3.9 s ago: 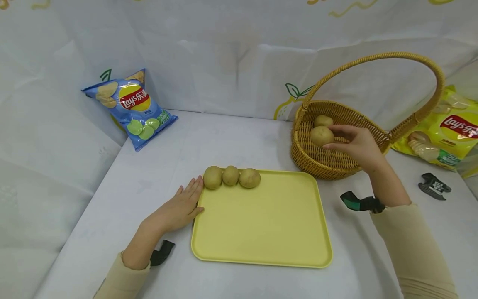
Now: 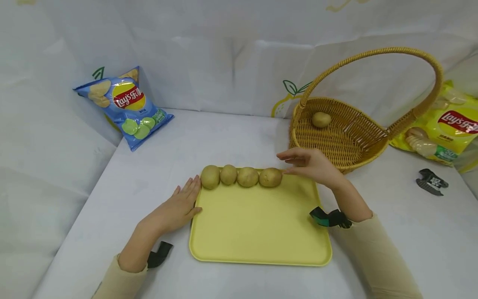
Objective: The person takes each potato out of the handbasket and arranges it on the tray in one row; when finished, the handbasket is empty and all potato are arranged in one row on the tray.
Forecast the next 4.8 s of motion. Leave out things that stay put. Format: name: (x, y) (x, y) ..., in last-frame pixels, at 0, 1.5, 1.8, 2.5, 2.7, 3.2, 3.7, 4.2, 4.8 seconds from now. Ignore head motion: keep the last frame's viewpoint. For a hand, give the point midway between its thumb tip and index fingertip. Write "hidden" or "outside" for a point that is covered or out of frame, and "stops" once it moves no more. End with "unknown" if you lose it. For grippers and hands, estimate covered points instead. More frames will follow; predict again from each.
right hand: (288, 164) (333, 115) (331, 113) (330, 112) (329, 112) (323, 119) (324, 121) (326, 119) (336, 117)

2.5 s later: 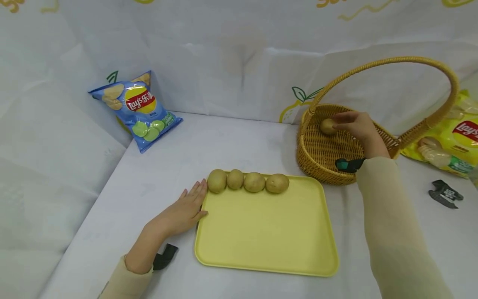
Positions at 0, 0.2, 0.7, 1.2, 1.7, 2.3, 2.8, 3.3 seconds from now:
yellow-brown potato: (329, 126) (328, 126) (326, 132) (325, 131) (328, 129) (338, 126) (333, 149) hidden
right hand: (339, 118) (338, 118) (332, 125) (333, 127) (335, 126) (345, 123) (342, 147) unknown

